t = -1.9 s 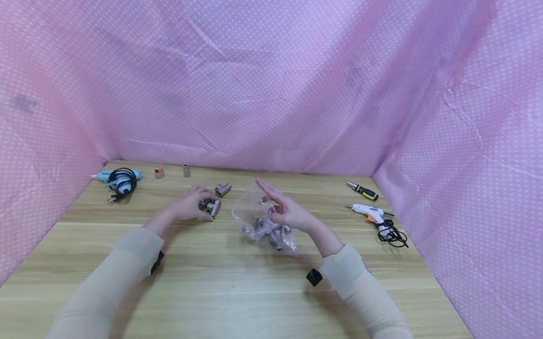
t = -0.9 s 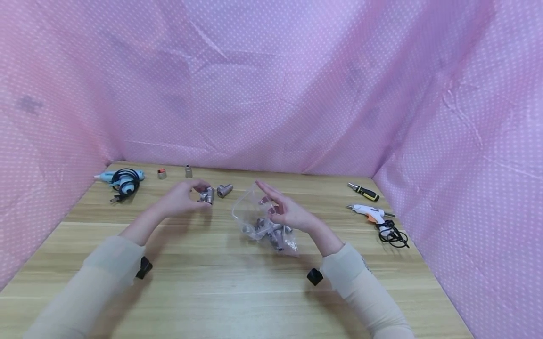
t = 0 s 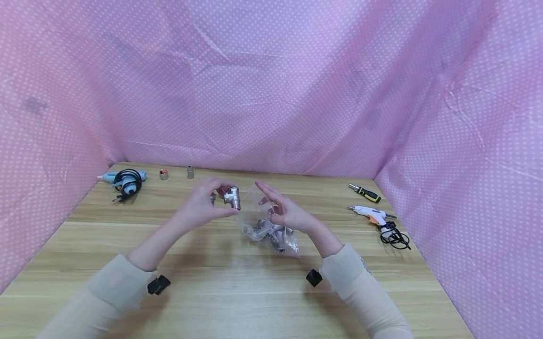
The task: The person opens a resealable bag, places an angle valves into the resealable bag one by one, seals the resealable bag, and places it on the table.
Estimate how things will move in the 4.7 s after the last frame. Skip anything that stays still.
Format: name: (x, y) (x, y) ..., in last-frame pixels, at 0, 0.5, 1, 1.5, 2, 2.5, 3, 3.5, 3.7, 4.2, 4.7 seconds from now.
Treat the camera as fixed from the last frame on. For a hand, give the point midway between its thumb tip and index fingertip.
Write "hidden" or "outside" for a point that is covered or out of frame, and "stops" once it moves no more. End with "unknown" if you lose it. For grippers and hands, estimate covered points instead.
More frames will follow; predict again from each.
silver metal angle valve: (232, 198) (251, 211) (255, 232) hidden hidden hidden hidden hidden hidden hidden hidden
silver metal angle valve: (206, 202) (206, 202) (206, 202) (206, 202) (206, 202) (206, 202) (207, 201) (209, 203) (209, 202) (212, 196) (215, 190)
left hand: (233, 201) (251, 212) (250, 212) (235, 205) (207, 201) (202, 203) (202, 205) (200, 204) (200, 203) (203, 193) (207, 187)

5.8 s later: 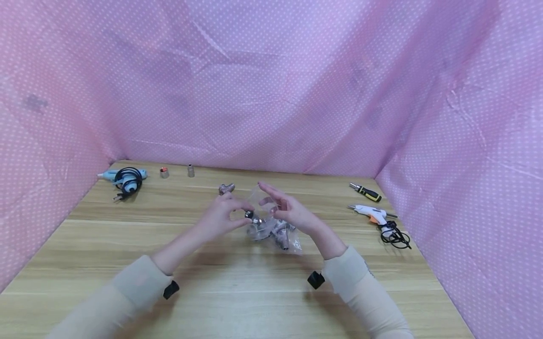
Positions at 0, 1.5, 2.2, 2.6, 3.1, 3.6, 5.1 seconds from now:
silver metal angle valve: (226, 188) (226, 188) (226, 190) (224, 191) (213, 185) (209, 184) (251, 218)
left hand: (249, 218) (222, 187) (220, 192) (217, 193) (209, 187) (205, 184) (250, 217)

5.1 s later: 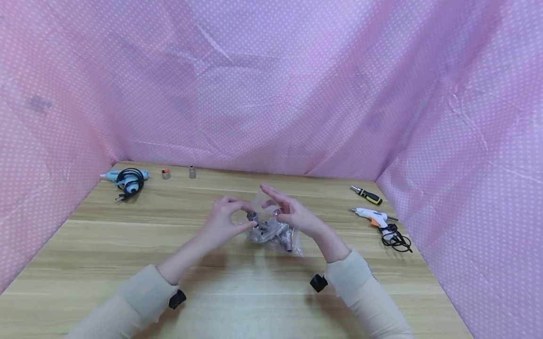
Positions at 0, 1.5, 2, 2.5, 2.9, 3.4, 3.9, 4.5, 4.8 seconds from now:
clear resealable plastic bag: (272, 226) (265, 224) (266, 222) (272, 210) (266, 205) (272, 214) (275, 214) (281, 213) (281, 214)
left hand: (252, 219) (256, 193) (260, 192) (253, 172) (241, 162) (246, 176) (247, 183) (256, 182) (258, 182)
right hand: (266, 204) (272, 217) (261, 256) (286, 226) (308, 192) (309, 188) (314, 185) (301, 179) (270, 177)

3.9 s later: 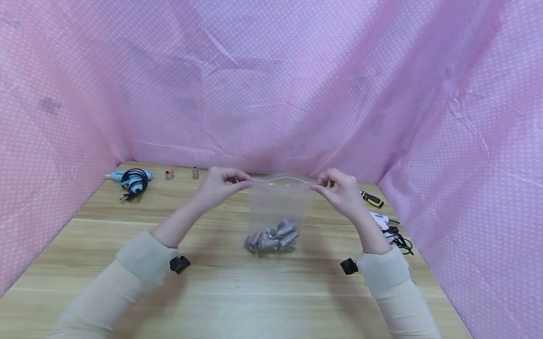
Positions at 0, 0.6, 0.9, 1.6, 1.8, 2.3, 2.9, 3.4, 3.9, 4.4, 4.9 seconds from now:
left hand: (249, 184) (258, 183) (260, 183) (257, 184) (257, 184) (258, 185) (262, 184) (267, 191) (261, 188) (251, 182) (242, 176)
right hand: (315, 187) (302, 181) (271, 179) (262, 183) (260, 185) (268, 186) (276, 186) (278, 191) (293, 191) (305, 188) (307, 183)

